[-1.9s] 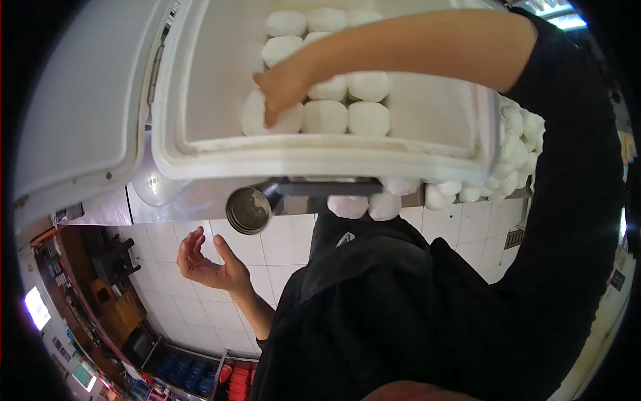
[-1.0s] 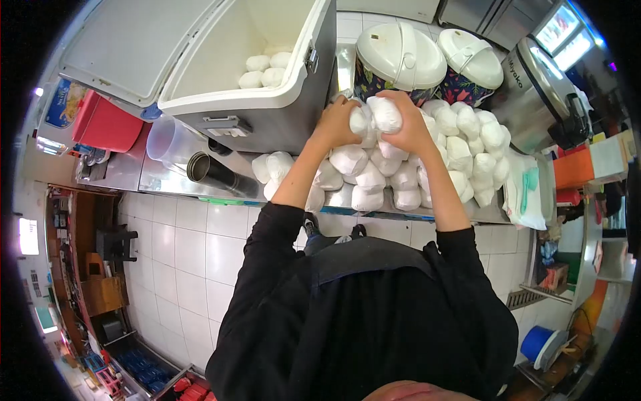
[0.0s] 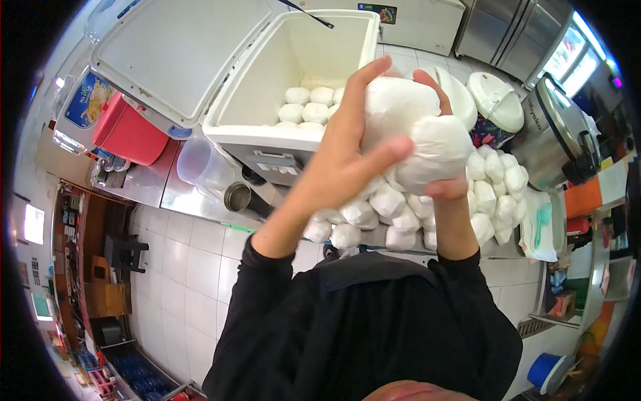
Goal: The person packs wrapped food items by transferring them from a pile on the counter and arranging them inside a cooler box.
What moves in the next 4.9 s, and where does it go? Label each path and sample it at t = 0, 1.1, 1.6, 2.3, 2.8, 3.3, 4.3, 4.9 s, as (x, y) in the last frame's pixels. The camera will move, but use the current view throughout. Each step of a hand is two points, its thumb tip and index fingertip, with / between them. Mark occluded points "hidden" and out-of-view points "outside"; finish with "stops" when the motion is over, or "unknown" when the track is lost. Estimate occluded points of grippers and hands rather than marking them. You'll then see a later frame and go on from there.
white wrapped food bundles: (416, 132) (279, 120) (277, 118) hidden hidden (277, 117) stops
white wrapped food bundles: hidden hidden hidden (313, 216) (311, 236) (312, 239) (283, 96) (286, 100)
left hand: (414, 149)/(370, 50) (222, 117)/(208, 100) (216, 123)/(203, 114) (327, 236)/(297, 216) (322, 244)/(295, 223) (341, 273)/(289, 224) (241, 117)/(210, 96) (239, 156)/(213, 152)
right hand: (425, 188)/(419, 74) (270, 120)/(279, 110) (266, 119)/(271, 107) (310, 213)/(323, 196) (313, 252)/(315, 216) (335, 277)/(282, 223) (283, 98)/(285, 92) (319, 72)/(312, 64)

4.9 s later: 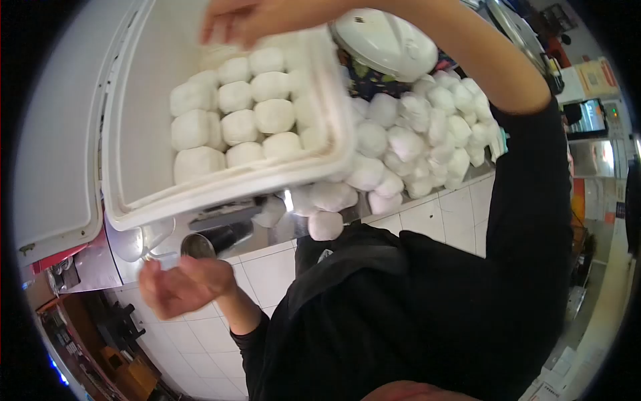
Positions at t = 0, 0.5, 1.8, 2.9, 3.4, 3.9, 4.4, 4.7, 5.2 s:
white wrapped food bundles: hidden hidden (475, 191) (163, 90) (201, 65) (193, 72) stops
left hand: (185, 259)/(150, 277) (457, 189)/(450, 174) (463, 188)/(469, 169) (248, 163)/(52, 164) (136, 177)/(88, 175) (134, 174)/(90, 175) (121, 204)/(97, 211) (420, 192)/(413, 184) (462, 115)/(465, 81)
right hand: (242, 49)/(221, 38) (466, 180)/(477, 159) (477, 198)/(473, 184) (241, 107)/(136, 45) (198, 64)/(193, 56) (198, 71)/(200, 73) (170, 64)/(159, 56) (483, 122)/(484, 90) (491, 118)/(499, 93)

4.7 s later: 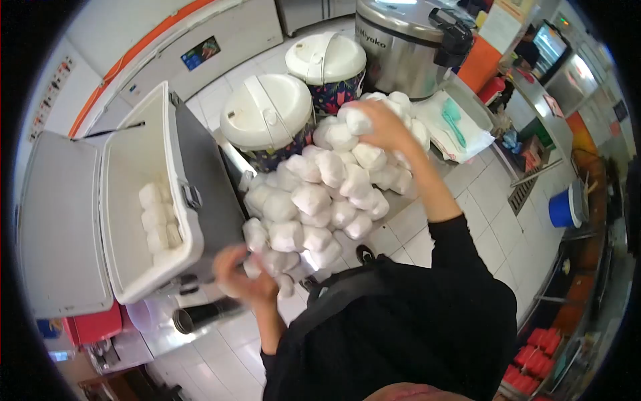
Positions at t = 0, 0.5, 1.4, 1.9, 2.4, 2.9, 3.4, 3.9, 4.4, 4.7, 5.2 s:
white wrapped food bundles: (353, 122) (377, 112) (194, 239) (144, 234) (180, 250) (179, 252) (177, 247) stops
white wrapped food bundles: hidden hidden hidden hidden hidden hidden (219, 289) (249, 295) (224, 320) (160, 332) (153, 215)
left hand: (252, 252)/(235, 250) (365, 139)/(353, 105) (222, 247)/(159, 228) (111, 266)/(91, 271) (114, 278)/(90, 277) (107, 271)/(91, 277) (229, 296)/(214, 296) (246, 283)/(220, 292) (228, 317)/(206, 307) (180, 347)/(138, 321) (112, 282)/(110, 270)
right hand: (359, 142)/(342, 111) (392, 124)/(387, 94) (233, 269)/(158, 191) (145, 241)/(142, 226) (173, 252)/(183, 245) (172, 260)/(179, 235) (244, 312)/(223, 315) (284, 299)/(262, 302) (244, 326)/(201, 322) (194, 346)/(125, 311) (151, 222)/(154, 202)

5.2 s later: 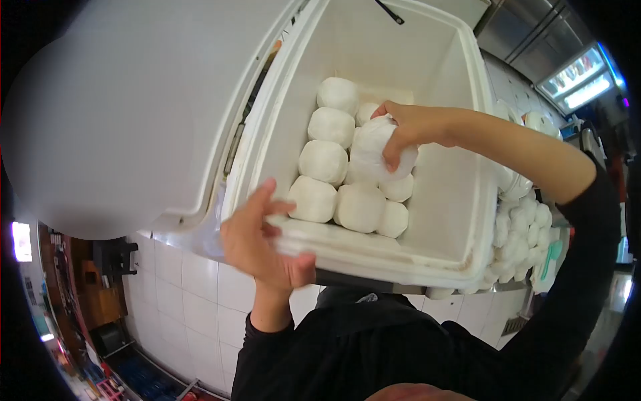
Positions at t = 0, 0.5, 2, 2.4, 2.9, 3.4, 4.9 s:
white wrapped food bundles: (382, 150) (367, 157) (366, 165) stops
white wrapped food bundles: hidden hidden hidden hidden (508, 240) (538, 271) (369, 130)
left hand: (315, 256)/(263, 184) (308, 271)/(272, 202) (273, 235)/(253, 208) (432, 307)/(434, 304) (507, 228)/(490, 208) (539, 275)/(528, 240) (304, 208)/(219, 171)
right hand: (394, 169)/(379, 127) (379, 163)/(358, 146) (411, 208)/(400, 148) (521, 269)/(529, 236) (503, 260)/(525, 235) (531, 278)/(556, 262) (372, 127)/(362, 114)

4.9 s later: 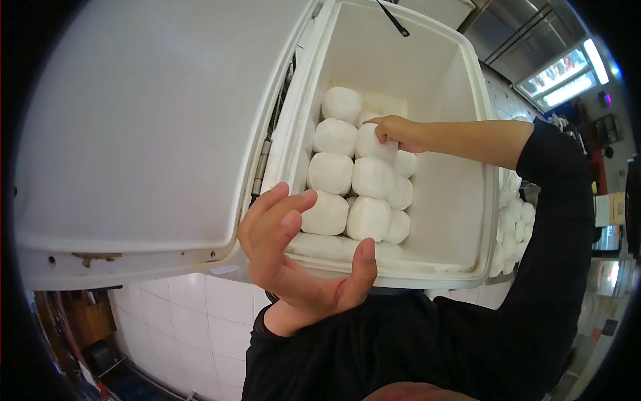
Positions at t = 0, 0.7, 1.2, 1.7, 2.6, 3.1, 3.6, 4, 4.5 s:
white wrapped food bundles: hidden hidden hidden (525, 233) (548, 257) (515, 212) (386, 106) (380, 105) (379, 111)
left hand: (364, 235)/(292, 207) (337, 219)/(276, 200) (465, 324)/(454, 330) (522, 264)/(527, 249) (548, 260)/(542, 243) (531, 269)/(511, 230) (369, 235)/(309, 201) (370, 242)/(312, 208) (369, 241)/(316, 207)
right hand: (381, 140)/(366, 125) (397, 139)/(389, 129) (551, 273)/(554, 255) (527, 237)/(534, 229) (549, 278)/(561, 253) (532, 246)/(516, 197) (391, 109)/(381, 105) (388, 102)/(378, 104) (372, 101)/(374, 101)

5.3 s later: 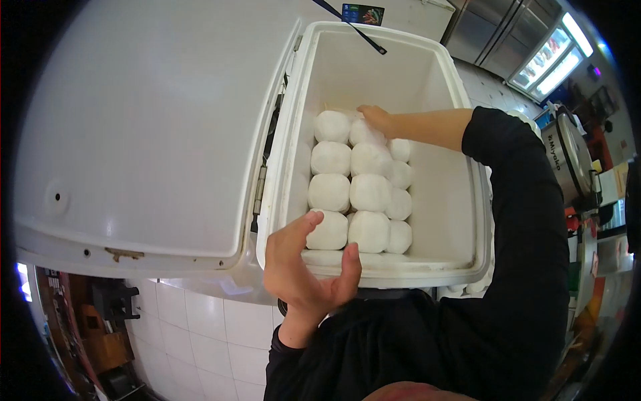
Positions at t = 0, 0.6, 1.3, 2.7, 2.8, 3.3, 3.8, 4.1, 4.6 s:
white wrapped food bundles: hidden hidden (536, 241) (558, 263) (558, 272) (443, 212) (409, 235) (403, 235) (409, 237)
left hand: (350, 238)/(310, 216) (338, 230)/(311, 208) (513, 286)/(514, 279) (564, 283)/(547, 242) (565, 294)/(548, 248) (423, 247)/(392, 212) (372, 246)/(368, 224) (364, 245)/(374, 217) (364, 244)/(376, 207)
right hand: (356, 109)/(362, 114) (383, 133)/(393, 126) (531, 251)/(541, 233) (558, 277)/(558, 248) (555, 288)/(558, 249) (473, 231)/(415, 207) (423, 240)/(399, 227) (417, 246)/(402, 227) (403, 241)/(401, 213)

